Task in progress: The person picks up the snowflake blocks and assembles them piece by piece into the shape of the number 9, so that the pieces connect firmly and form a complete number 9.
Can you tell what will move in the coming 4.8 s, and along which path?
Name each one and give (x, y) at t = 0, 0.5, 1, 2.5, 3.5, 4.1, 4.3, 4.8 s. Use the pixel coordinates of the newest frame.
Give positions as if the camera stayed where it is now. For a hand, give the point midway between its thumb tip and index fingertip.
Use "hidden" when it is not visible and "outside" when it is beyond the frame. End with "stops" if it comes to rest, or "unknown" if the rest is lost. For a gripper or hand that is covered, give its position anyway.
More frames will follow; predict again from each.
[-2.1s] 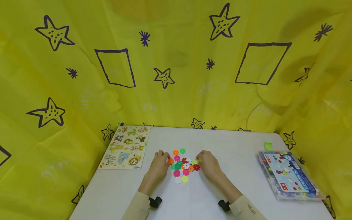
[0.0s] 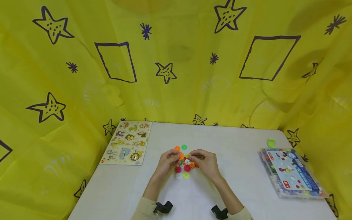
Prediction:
orange snowflake block: (181, 156) (181, 160) (178, 160) (177, 158) (177, 160) (176, 164) (174, 164) (172, 164)
red snowflake block: (197, 164) (197, 164) (197, 164) (187, 156) (186, 157) (183, 158) (183, 158) (180, 158)
right hand: (191, 157) (188, 159) (196, 158) (193, 157) (192, 159) (194, 158) (196, 161) (199, 161)

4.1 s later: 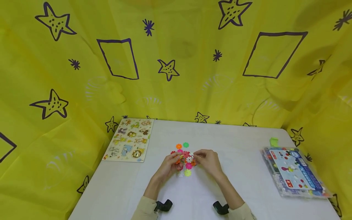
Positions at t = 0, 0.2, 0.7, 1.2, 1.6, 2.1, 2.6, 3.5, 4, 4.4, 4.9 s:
yellow snowflake block: hidden (197, 156) (199, 158) (191, 154) (186, 155) (184, 156) stops
right hand: (196, 156) (198, 159) (201, 159) (195, 156) (191, 157) (189, 157) (189, 156) (193, 163) (192, 155) stops

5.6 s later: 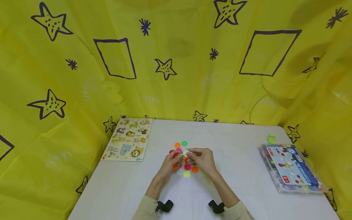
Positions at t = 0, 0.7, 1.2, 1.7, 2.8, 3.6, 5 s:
orange snowflake block: (175, 167) (173, 168) (174, 170) (173, 172) (174, 174) stops
white snowflake block: (185, 152) (183, 151) (181, 151) (180, 153) (181, 155) (178, 153) (178, 151)
red snowflake block: hidden (189, 157) (190, 157) (186, 153) (185, 155) stops
light blue snowflake block: hidden hidden hidden (194, 163) hidden (194, 162) (189, 152)
right hand: (190, 153) (190, 160) (193, 162) (189, 155) (188, 157) (194, 160) (194, 152)

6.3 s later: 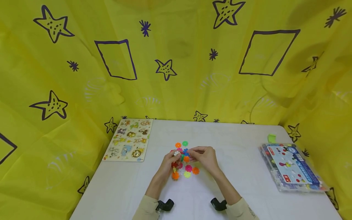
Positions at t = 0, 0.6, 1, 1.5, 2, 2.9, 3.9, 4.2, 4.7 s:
orange snowflake block: (175, 176) (181, 177) (182, 179) (182, 180) (184, 182) (186, 181) stops
yellow snowflake block: (174, 170) (178, 172) (178, 175) (179, 176) (180, 178) (181, 178) stops
red snowflake block: (174, 165) (173, 168) (174, 171) (174, 172) (176, 174) (177, 175) stops
yellow snowflake block: hidden (173, 164) (173, 165) (174, 167) (176, 169) (176, 169) stops
white snowflake block: (177, 153) (173, 160) (175, 161) (175, 162) (176, 164) (175, 164) (175, 165) stops
light blue snowflake block: (185, 152) (179, 150) (179, 151) (180, 152) (182, 154) (178, 154) stops
orange snowflake block: (196, 171) (195, 170) (196, 169) (190, 153) (186, 152) (183, 152) (182, 153) hidden hidden
right hand: (192, 152) (197, 171) (197, 171) (192, 156) (191, 155) (195, 157) (193, 153) stops

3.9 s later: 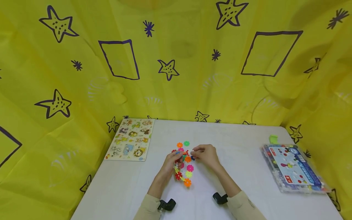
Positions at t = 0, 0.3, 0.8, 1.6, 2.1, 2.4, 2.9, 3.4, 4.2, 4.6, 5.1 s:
orange snowflake block: (188, 183) (188, 183) (188, 183) (192, 181) (194, 179) (195, 180) (195, 181) (195, 182) (197, 179) (198, 178) (197, 181)
yellow snowflake block: (183, 179) (184, 179) (184, 180) (188, 179) (189, 178) (190, 179) (190, 180) (190, 182) (192, 179) (193, 178) (191, 181)
red snowflake block: (179, 175) (179, 176) (179, 177) (182, 177) (184, 177) (184, 178) (185, 180) stops
yellow snowflake block: (177, 170) (176, 171) (177, 172) (180, 173) (181, 173) (180, 174) (181, 176) stops
white snowflake block: (177, 165) (176, 166) (176, 167) (178, 168) (177, 169) (177, 171) (177, 172) stops
light blue snowflake block: (179, 153) (178, 154) (179, 154) (178, 155) (178, 159) (178, 161) (177, 162) (177, 162) (176, 162) (174, 163) (175, 165)
white snowflake block: (191, 152) (190, 152) (190, 153) (188, 153) (183, 151) (183, 152) (183, 153) (184, 154) (180, 152) (179, 153) (177, 152)
dark blue snowflake block: (193, 158) hidden hidden hidden (194, 157) (195, 158) (190, 151) (188, 152) (184, 150) stops
pink snowflake block: (190, 168) (190, 168) (190, 168) (190, 168) (190, 168) (190, 168) (190, 168) (190, 168) (190, 168) (191, 169) (193, 153)
right hand: (195, 153) (195, 152) (195, 153) (193, 152) (196, 158) (198, 160) (194, 152) (192, 154) (192, 158) (193, 170) (194, 156)

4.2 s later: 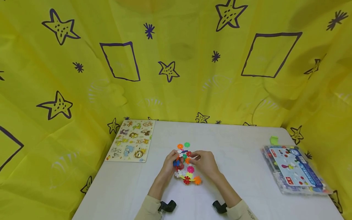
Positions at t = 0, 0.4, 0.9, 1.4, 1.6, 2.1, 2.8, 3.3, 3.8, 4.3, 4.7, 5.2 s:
orange snowflake block: (197, 180) (198, 179) (197, 182) (197, 184) (197, 184) (199, 185) (199, 178) (200, 180) (202, 176) (203, 177) stops
yellow snowflake block: (193, 180) (193, 179) (192, 182) (192, 183) (192, 183) (194, 185) (195, 178) (196, 180) (198, 179) (199, 180) stops
red snowflake block: (186, 180) (188, 180) (187, 182) (186, 183) (186, 183) (188, 184) (190, 178) (191, 182) (193, 181) (195, 182) stops
yellow snowflake block: (182, 177) (183, 177) (182, 179) (182, 180) (182, 180) (184, 181) (185, 177) (186, 180) (188, 181) (189, 182) stops
white snowflake block: (178, 175) (178, 175) (178, 176) (178, 176) (178, 177) (179, 178) (179, 175) (181, 179) (182, 180) (184, 182) stops
red snowflake block: hidden hidden (176, 171) (176, 172) (176, 172) (178, 173) (178, 171) (178, 175) (180, 176) (180, 177) stops
light blue snowflake block: (176, 163) (175, 164) (175, 166) (175, 167) (176, 167) (177, 168) (176, 167) (176, 170) (176, 172) (177, 173) stops
white snowflake block: (180, 153) (179, 154) (177, 153) (178, 154) (178, 154) (180, 156) (177, 155) (178, 158) (178, 161) (179, 163) stops
pink snowflake block: (191, 169) (191, 170) (193, 154) (190, 155) (190, 155) (190, 155) (186, 152) (184, 153) stops
yellow snowflake block: (190, 175) (190, 175) (190, 175) (190, 175) (190, 175) (190, 175) (189, 174) (189, 174) (190, 155) stops
right hand: (192, 159) (193, 171) (194, 157) (196, 153) (195, 153) (194, 154) (191, 170) (192, 175) (192, 158) stops

